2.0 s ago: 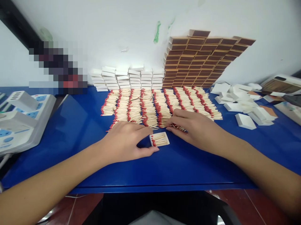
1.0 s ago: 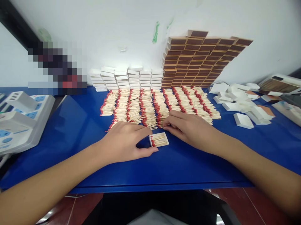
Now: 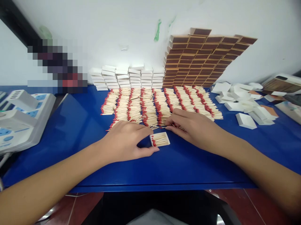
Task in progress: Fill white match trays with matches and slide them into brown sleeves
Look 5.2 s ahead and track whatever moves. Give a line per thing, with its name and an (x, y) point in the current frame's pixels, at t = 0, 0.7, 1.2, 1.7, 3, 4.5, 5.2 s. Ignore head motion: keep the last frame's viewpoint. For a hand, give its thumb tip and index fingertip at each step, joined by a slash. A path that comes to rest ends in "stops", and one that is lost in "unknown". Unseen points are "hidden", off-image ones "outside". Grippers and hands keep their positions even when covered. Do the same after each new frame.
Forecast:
white match tray: (160, 139) (161, 140) (160, 139) (160, 140) (164, 149) (164, 150) (156, 136)
left hand: (156, 147)/(150, 137) (156, 147)/(150, 138) (156, 147)/(150, 137) (156, 147)/(150, 137) (159, 156)/(153, 144) (158, 158)/(153, 145) (155, 143)/(145, 137)
right hand: (169, 125)/(168, 127) (168, 126)/(166, 127) (168, 126)/(169, 128) (169, 126)/(169, 128) (165, 129)/(158, 130) (157, 130)/(159, 132) (163, 134)/(163, 135)

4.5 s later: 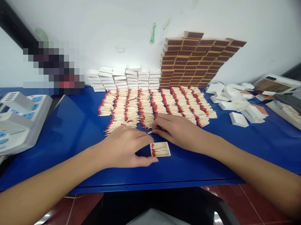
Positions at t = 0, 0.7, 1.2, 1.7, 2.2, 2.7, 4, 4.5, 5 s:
white match tray: (160, 149) (153, 136) (158, 145) (160, 149) (159, 148) (158, 146) (157, 144) stops
red-tipped match: hidden hidden (154, 129) (152, 129) (152, 130) (154, 131) (156, 142) hidden hidden
left hand: (155, 157)/(150, 145) (151, 143)/(143, 137) (154, 153)/(148, 142) (155, 157)/(149, 146) (155, 154)/(148, 144) (154, 154)/(148, 143) (154, 152)/(147, 143) stops
right hand: (154, 130)/(156, 132) (159, 134)/(160, 135) (164, 125)/(166, 128) (156, 129)/(157, 128) (157, 128)/(158, 130) (158, 130)/(161, 130) (160, 142)/(164, 143) (166, 124)/(166, 125) (166, 124)/(163, 126)

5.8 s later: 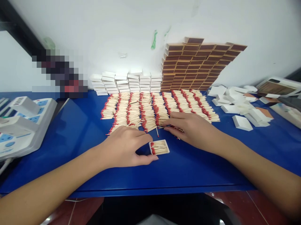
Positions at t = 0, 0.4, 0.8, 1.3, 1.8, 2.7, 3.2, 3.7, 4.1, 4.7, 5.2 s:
white match tray: (159, 148) (159, 147) (158, 142) (161, 150) (160, 151) (161, 152) (155, 137) (156, 136) (156, 137) (159, 146) (158, 144)
red-tipped match: hidden hidden hidden hidden hidden hidden hidden hidden hidden (169, 131) (162, 131)
left hand: (155, 155)/(149, 144) (156, 156)/(149, 145) (155, 150)/(148, 141) (156, 158)/(151, 146) (156, 159)/(150, 147) (156, 159)/(150, 147) (153, 144)/(145, 136) (154, 143)/(145, 137) (154, 144)/(145, 136) (156, 154)/(149, 144) (155, 152)/(148, 143)
right hand: (167, 126)/(162, 127) (167, 127)/(166, 129) (165, 134)/(165, 136) (165, 131)/(159, 131) (158, 133)/(161, 134) (155, 130)/(157, 133) (162, 131)/(162, 131) (160, 134)/(161, 136) (159, 134)/(161, 136) (171, 130)/(168, 132) (163, 129)/(163, 132)

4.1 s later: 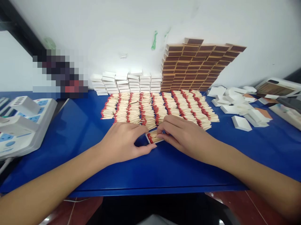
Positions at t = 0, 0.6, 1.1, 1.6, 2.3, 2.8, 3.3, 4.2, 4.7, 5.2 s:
white match tray: (156, 137) (159, 146) (158, 144) (158, 144) (158, 142) (157, 142) (157, 142) (157, 141) stops
red-tipped match: hidden (169, 131) (162, 131) (161, 132) hidden hidden hidden hidden hidden hidden
left hand: (154, 144)/(145, 136) (156, 154)/(148, 144) (155, 152)/(148, 143) (154, 151)/(148, 142) (154, 150)/(147, 140) stops
right hand: (159, 134)/(160, 136) (170, 130)/(167, 132) (163, 129)/(163, 132) (164, 129)/(166, 131) (166, 127)/(162, 127) (167, 126)/(163, 127) (165, 128)/(160, 128) (160, 135)/(160, 138) (167, 125)/(164, 126) (165, 127)/(165, 129)

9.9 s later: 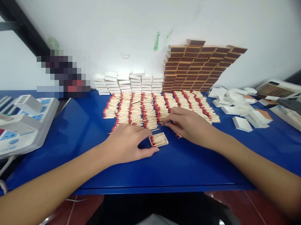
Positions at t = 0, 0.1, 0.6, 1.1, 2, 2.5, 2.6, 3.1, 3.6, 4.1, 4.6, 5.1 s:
small bunch of red-tipped matches: hidden hidden hidden hidden hidden hidden hidden (163, 123) (164, 124) (157, 137) (159, 138) hidden
right hand: (167, 123)/(165, 125) (166, 124)/(166, 126) (166, 124)/(167, 126) (167, 126)/(167, 127) (167, 124)/(165, 125) (168, 123)/(161, 122) (168, 122)/(162, 122) (167, 123)/(167, 126) (167, 124)/(168, 126) (162, 140)/(163, 141) (167, 138)/(167, 139) (164, 140)/(161, 141)

